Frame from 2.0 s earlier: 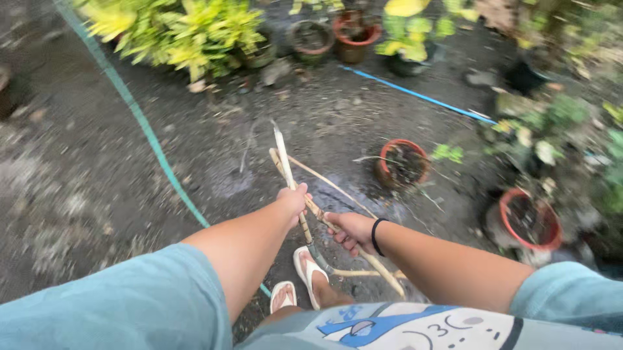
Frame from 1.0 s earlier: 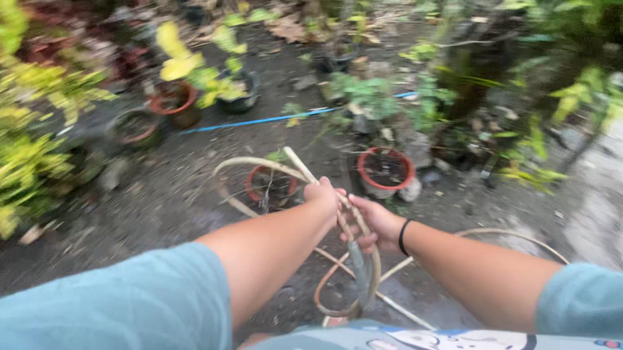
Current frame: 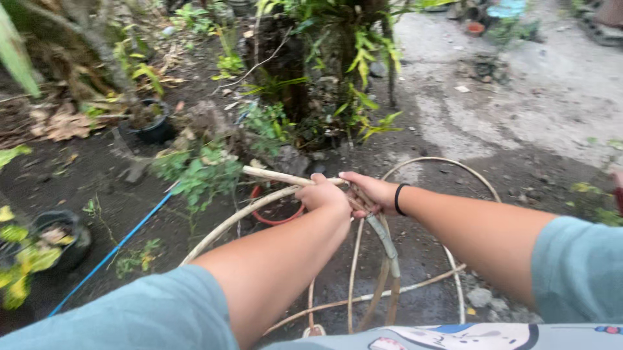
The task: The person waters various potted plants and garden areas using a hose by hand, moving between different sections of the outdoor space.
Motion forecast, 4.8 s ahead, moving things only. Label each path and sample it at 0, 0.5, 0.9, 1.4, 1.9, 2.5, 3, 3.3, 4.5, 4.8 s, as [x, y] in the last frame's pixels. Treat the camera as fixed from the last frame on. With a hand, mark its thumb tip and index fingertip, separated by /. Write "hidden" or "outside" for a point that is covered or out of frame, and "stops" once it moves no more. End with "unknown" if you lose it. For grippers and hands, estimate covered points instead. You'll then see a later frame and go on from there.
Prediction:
beige garden hose: [380, 229] [478, 199] [541, 160] [545, 133] [562, 68] [578, 35] [603, 39] [611, 38] outside outside
left hand: [314, 174]/[311, 190] [438, 138]/[419, 151] [508, 100]/[486, 115] [511, 82]/[492, 102] [532, 27]/[507, 50] [553, 2]/[530, 17] [580, 7]/[557, 20] [592, 10]/[567, 23] outside outside
right hand: [342, 174]/[352, 209] [454, 141]/[458, 173] [511, 104]/[491, 131] [515, 85]/[514, 108] [537, 32]/[539, 51] [557, 2]/[562, 18] [589, 5]/[592, 21] [602, 6]/[602, 21] outside outside

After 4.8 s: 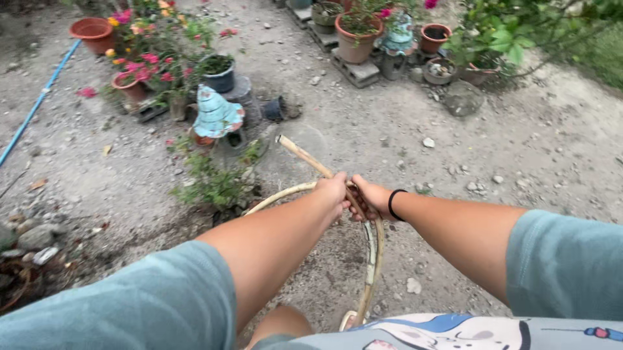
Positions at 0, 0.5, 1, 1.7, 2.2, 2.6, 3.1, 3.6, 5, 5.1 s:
beige garden hose: [371, 238] [390, 194] [394, 143] [420, 123] [430, 151] [476, 192] [509, 204] [580, 252] outside outside
left hand: [344, 172]/[346, 183] [371, 145]/[373, 152] [366, 106]/[368, 113] [373, 99]/[373, 105] [385, 131]/[385, 135] [439, 175]/[432, 180] [485, 198]/[490, 198] [606, 261]/[607, 254] outside outside
right hand: [352, 177]/[350, 204] [378, 140]/[375, 165] [372, 100]/[377, 121] [383, 92]/[397, 109] [383, 130]/[402, 145] [427, 172]/[445, 192] [476, 170]/[500, 202] [509, 186]/[510, 196] outside outside

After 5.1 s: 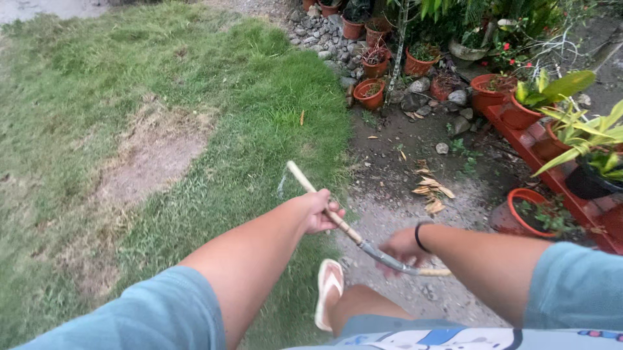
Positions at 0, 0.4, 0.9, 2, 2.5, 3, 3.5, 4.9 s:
beige garden hose: [375, 254] [355, 195] [348, 156] [293, 158] [310, 212] [337, 336] outside outside
left hand: [329, 191]/[333, 202] [324, 151]/[323, 160] [341, 126]/[319, 116] [304, 147]/[299, 152] [299, 183]/[298, 182] [346, 315]/[349, 302] outside outside
right hand: [381, 253]/[381, 267] [374, 205]/[375, 217] [360, 166]/[354, 172] [301, 173]/[291, 179] [337, 231]/[322, 238] outside outside outside

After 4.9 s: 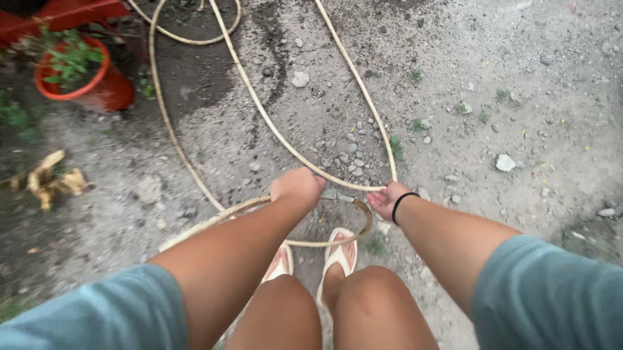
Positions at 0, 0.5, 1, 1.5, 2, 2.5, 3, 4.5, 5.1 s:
beige garden hose: [336, 195] [326, 158] [314, 162] [297, 194] [224, 268] outside outside outside outside
left hand: [322, 181]/[308, 186] [315, 149]/[305, 164] [300, 155]/[294, 170] [279, 185]/[269, 198] [189, 271]/[176, 273] outside outside outside outside
right hand: [387, 183]/[379, 189] [382, 179]/[382, 183] [377, 169]/[373, 171] [370, 181]/[368, 179] [366, 178]/[356, 182] [448, 208]/[430, 204] [463, 289]/[448, 284] [408, 187]/[401, 191] outside

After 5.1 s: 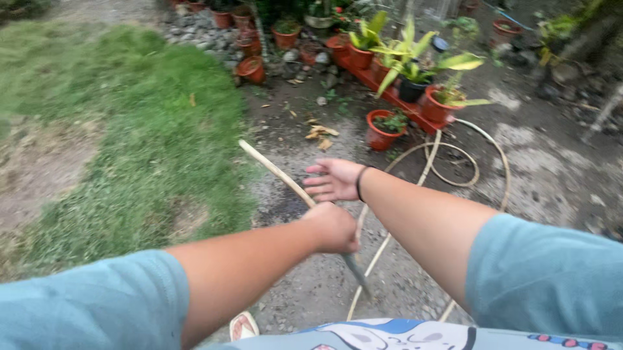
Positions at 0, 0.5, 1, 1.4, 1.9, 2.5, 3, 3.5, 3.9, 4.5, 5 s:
beige garden hose: [352, 264] [294, 273] [279, 272] [282, 265] [316, 275] [308, 270] [302, 268] [319, 261] [359, 265] [345, 261] [328, 266]
left hand: [352, 245]/[336, 241] [300, 248]/[305, 230] [286, 252]/[281, 246] [282, 248]/[273, 243] [317, 259]/[308, 257] [317, 253]/[304, 254] [315, 253]/[304, 252] [341, 253]/[329, 249] [377, 257]/[364, 255] [362, 246]/[349, 247] [343, 244]/[330, 245]
right hand: [319, 163]/[308, 172] [234, 194]/[233, 200] [253, 198]/[253, 199] [329, 222]/[330, 226] [367, 287]/[366, 291] [368, 313]/[366, 313] [360, 326]/[362, 325] [386, 335]/[390, 336] [403, 343]/[409, 344] [399, 288]/[408, 285] [374, 259]/[380, 255]

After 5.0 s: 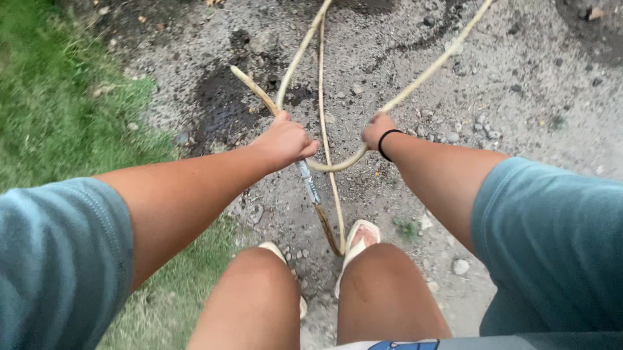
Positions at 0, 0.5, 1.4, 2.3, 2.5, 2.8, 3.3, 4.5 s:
beige garden hose: [308, 182] [285, 178] [307, 138] [183, 114] [160, 86] outside [113, 22] [160, 12]
left hand: [316, 146]/[296, 157] [275, 134]/[257, 143] [303, 81]/[308, 57] [170, 77]/[177, 65] [118, 38]/outside unknown
right hand: [365, 136]/[371, 125] [342, 154]/[337, 157] [431, 98]/[427, 99] [155, 226]/[164, 166] [87, 145]/[146, 153] outside/[109, 119] outside/[107, 142] outside

